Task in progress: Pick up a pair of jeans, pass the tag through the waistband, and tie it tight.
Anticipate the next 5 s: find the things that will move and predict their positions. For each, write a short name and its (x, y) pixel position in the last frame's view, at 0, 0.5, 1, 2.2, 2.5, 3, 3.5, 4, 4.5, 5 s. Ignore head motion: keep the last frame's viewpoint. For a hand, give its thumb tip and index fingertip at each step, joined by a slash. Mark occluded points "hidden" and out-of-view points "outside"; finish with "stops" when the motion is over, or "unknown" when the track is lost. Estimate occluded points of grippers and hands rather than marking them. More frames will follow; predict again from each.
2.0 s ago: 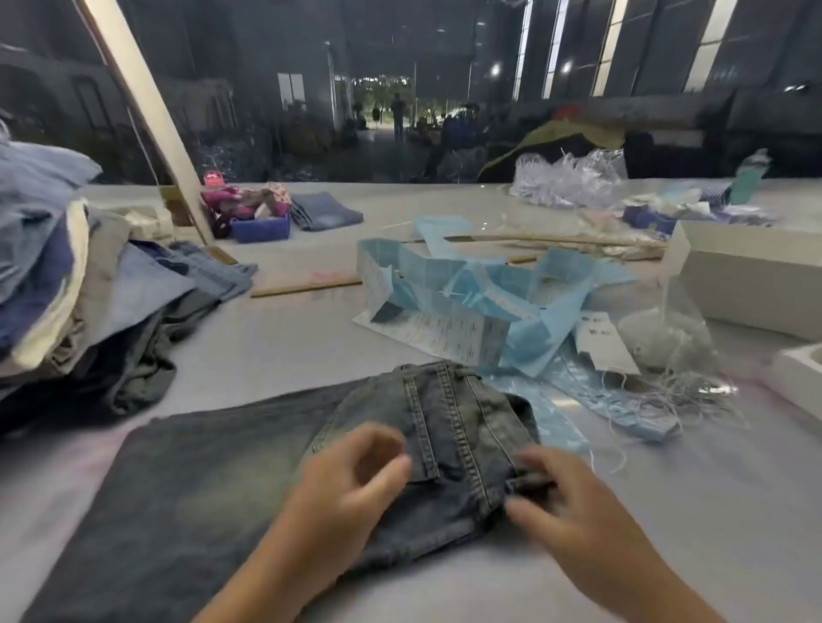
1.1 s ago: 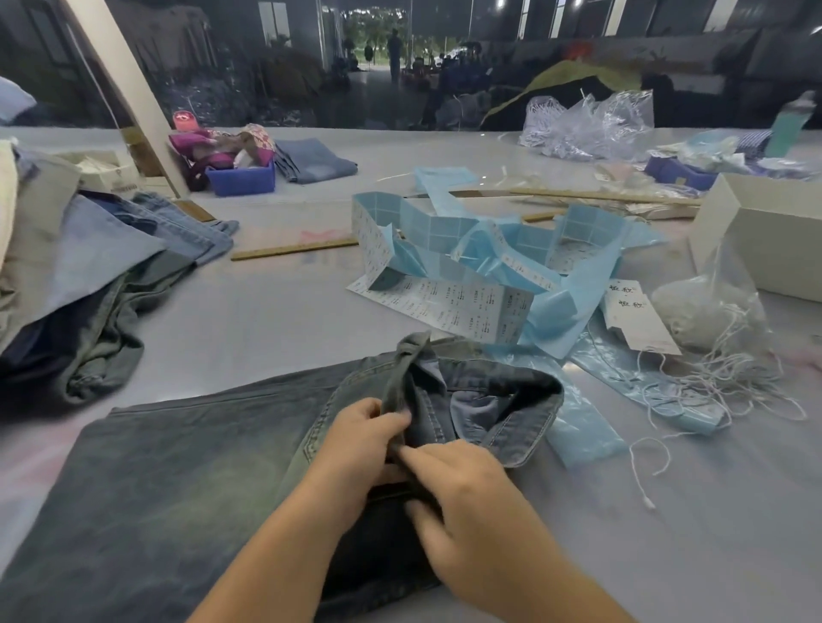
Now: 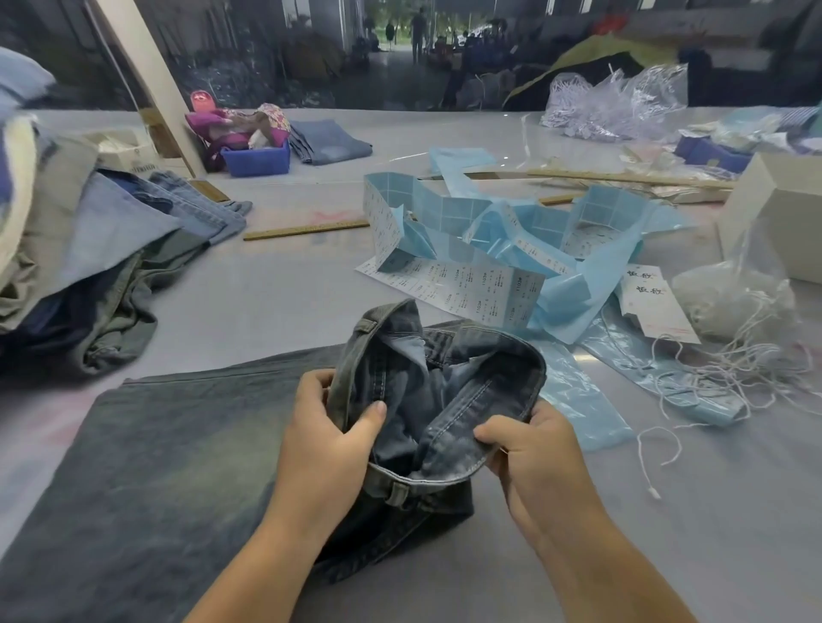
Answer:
dark faded jeans: (270, 469) (260, 469) (258, 464) (264, 474) (263, 476) (251, 476) (256, 477) (253, 478) (304, 441) (332, 401)
left hand: (381, 396)/(357, 380) (414, 404)/(387, 321) (405, 369)/(410, 366) (397, 410)/(396, 438) (415, 392)/(418, 405) (398, 406)/(401, 420) (408, 440)/(415, 434) (425, 439)/(422, 438) (494, 411)/(474, 363) (542, 328)/(529, 331)
right hand: (472, 440)/(469, 400) (460, 442)/(418, 377) (419, 373)/(427, 351) (434, 378)/(432, 394) (437, 368)/(451, 408) (446, 389)/(452, 427) (462, 383)/(459, 417) (467, 392)/(457, 423) (527, 374)/(524, 371) (558, 334)/(549, 323)

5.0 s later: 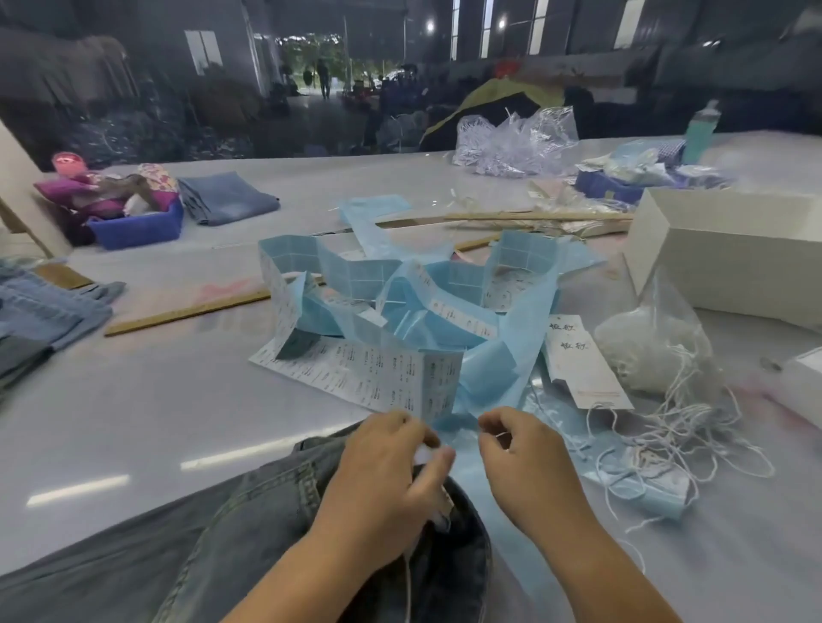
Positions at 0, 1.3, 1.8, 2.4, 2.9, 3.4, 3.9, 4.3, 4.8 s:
blue strip of sticker labels: (379, 344) (365, 332) (360, 331) (352, 336) (359, 335) (357, 333) (358, 334) (361, 327) (368, 325)
small white printed sticker: hidden (467, 386) (427, 389) (408, 392) (414, 422) (405, 422) (423, 425) hidden hidden
left hand: (457, 449)/(445, 446) (429, 379)/(424, 356) (442, 391)/(417, 362) (420, 398)/(415, 362) (417, 422)/(416, 407) (415, 417)/(402, 390) (406, 441)/(404, 416) (399, 438)/(420, 423) (390, 470)/(441, 459)
right hand: (483, 432)/(471, 418) (476, 378)/(473, 370) (443, 400)/(431, 383) (430, 382)/(397, 402) (407, 396)/(395, 401) (392, 378)/(400, 409) (400, 403)/(399, 397) (419, 385)/(417, 398) (426, 384)/(426, 387)

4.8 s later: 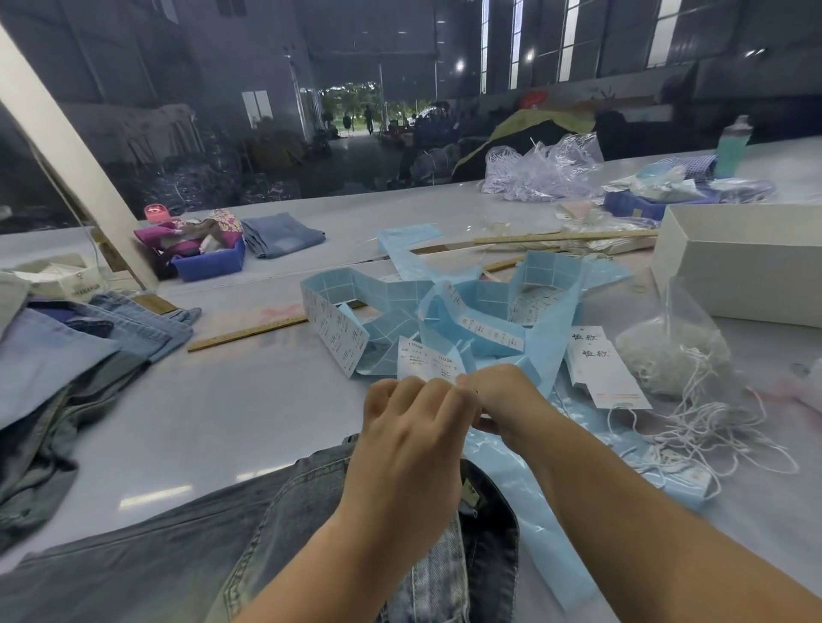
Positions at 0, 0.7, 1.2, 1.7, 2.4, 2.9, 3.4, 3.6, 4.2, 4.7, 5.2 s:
blue strip of sticker labels: (405, 337) (417, 348) stops
small white printed sticker: hidden (570, 388) (621, 368) (627, 363) (628, 378) (637, 378) (634, 375) (633, 376) (653, 343) (545, 377) (536, 404)
white hang tag: (605, 367) (605, 367) (605, 367) (592, 366) (600, 360) (602, 362) (599, 343) (606, 351) (604, 333) (553, 383) (536, 408)
left hand: (422, 434)/(460, 422) (561, 352)/(560, 330) (584, 344)/(583, 328) (569, 384)/(567, 385) (579, 369)/(577, 374) (591, 378)/(571, 378) (580, 351)/(571, 366) (564, 351)/(565, 359) (576, 352)/(583, 357) (518, 409)/(536, 405) (502, 425)/(521, 423)
right hand: (455, 383)/(455, 385) (581, 369)/(583, 389) (637, 370)/(637, 378) (640, 365)/(641, 369) (641, 383)/(640, 386) (647, 382)/(650, 387) (645, 380)/(647, 385) (646, 381)/(648, 386) (665, 350)/(666, 352) (557, 383)/(549, 394) (556, 405)/(557, 422)

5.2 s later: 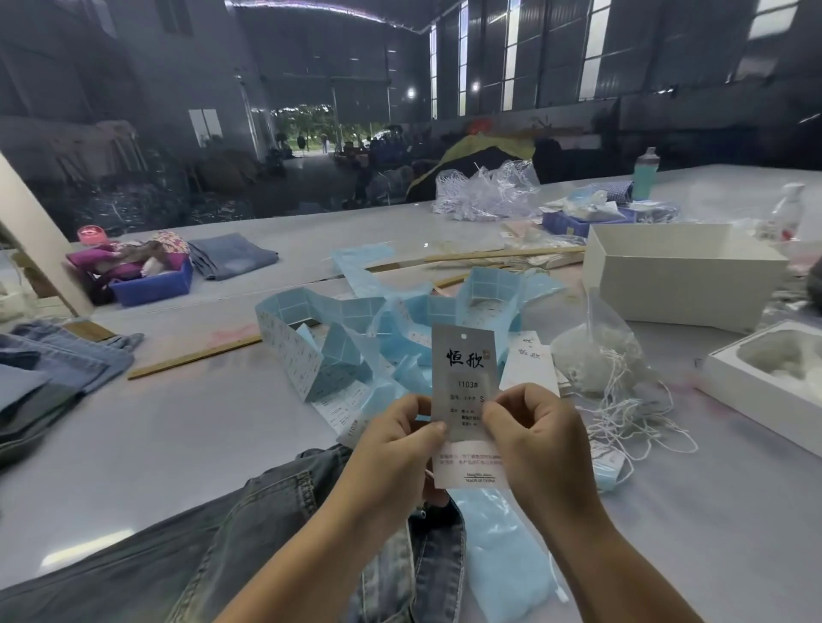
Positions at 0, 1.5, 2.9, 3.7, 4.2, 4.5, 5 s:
dark faded jeans: (218, 552) (218, 552) (218, 552) (218, 552) (218, 552) outside outside
white hang tag: (467, 407) (486, 418) outside hidden hidden hidden outside
white tag string: hidden (565, 333) (343, 573) (468, 550) (417, 557) (443, 543) (433, 563)
left hand: (441, 426)/(457, 422) (478, 421)/(502, 397) (313, 613)/(346, 577) (467, 567)/(475, 576) (413, 542)/(417, 550) outside (435, 557)/(427, 560)
right hand: (488, 405)/(488, 420) (571, 327)/(558, 341) (342, 582)/(338, 607) (467, 554)/(466, 570) (414, 561)/(424, 585) (443, 547)/(445, 568) (426, 572)/(441, 613)

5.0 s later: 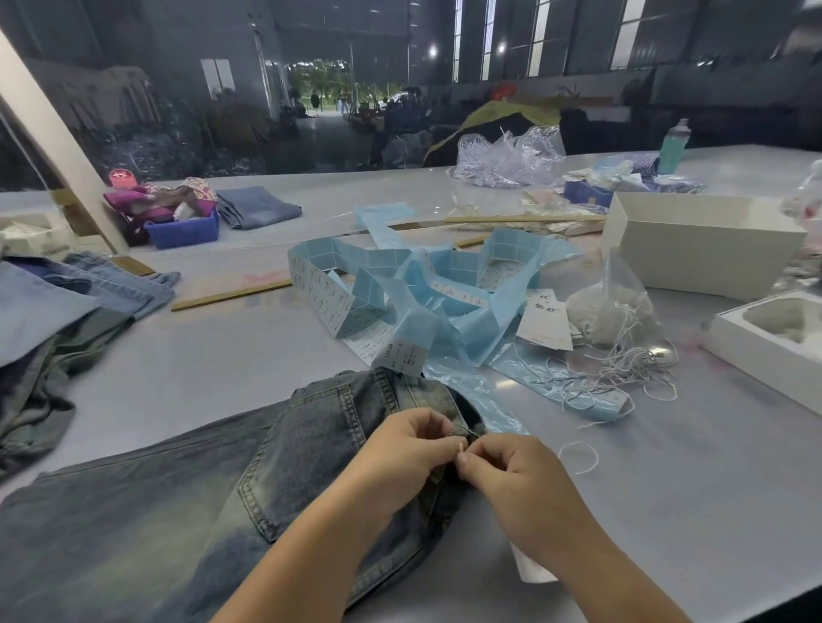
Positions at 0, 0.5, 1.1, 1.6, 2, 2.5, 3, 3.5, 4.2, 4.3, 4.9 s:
small white printed sticker: hidden hidden hidden hidden hidden (537, 563) (511, 552) (512, 560) (522, 562) stops
white hang tag: (532, 563) (542, 542) (496, 541) (488, 485) (528, 563) (535, 568) (514, 562) (510, 564) (518, 564) (515, 561) (525, 564)
white tag string: (461, 448) (440, 454) (435, 440) (474, 441) (483, 460) (473, 464) (468, 468) (459, 473) (460, 461) (465, 451) (483, 458)
left hand: (462, 447)/(457, 446) (422, 471)/(457, 458) (403, 429)/(411, 439) (462, 429)/(472, 437) (483, 463)/(493, 469) (468, 460)/(483, 473) (455, 452)/(458, 468) (450, 452)/(459, 465) (437, 428)/(446, 435) (449, 427)/(456, 434) (476, 444)/(500, 439)
right hand: (456, 454)/(468, 484) (455, 467)/(461, 484) (463, 435)/(454, 450) (487, 438)/(478, 422) (485, 441)/(472, 382) (473, 446)/(471, 392) (479, 469)/(480, 466) (468, 482)/(459, 466) (485, 458)/(485, 466) (488, 453)/(485, 456) (487, 452)/(485, 447)

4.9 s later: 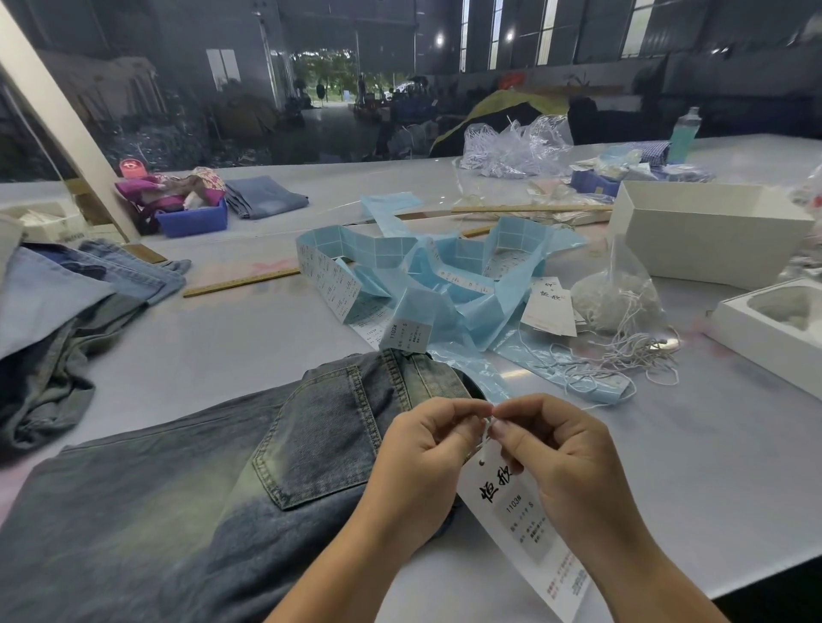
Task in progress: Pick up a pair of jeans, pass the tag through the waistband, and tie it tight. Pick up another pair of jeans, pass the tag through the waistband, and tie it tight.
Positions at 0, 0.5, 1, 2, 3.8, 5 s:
white hang tag: (525, 527) (524, 530) (525, 534) (512, 517) hidden hidden
white tag string: (487, 430) (482, 436) (482, 441) (458, 441) hidden hidden
blue jeans: hidden hidden hidden outside outside (169, 386)
left hand: (480, 418)/(503, 412) (484, 430)/(496, 408) (479, 446)/(482, 424) (470, 443)/(457, 437) outside (159, 404)/(171, 376)
right hand: (491, 425)/(489, 419) (489, 430)/(481, 422) (483, 439)/(478, 436) (457, 442)/(455, 441) outside (422, 426)/(418, 438)

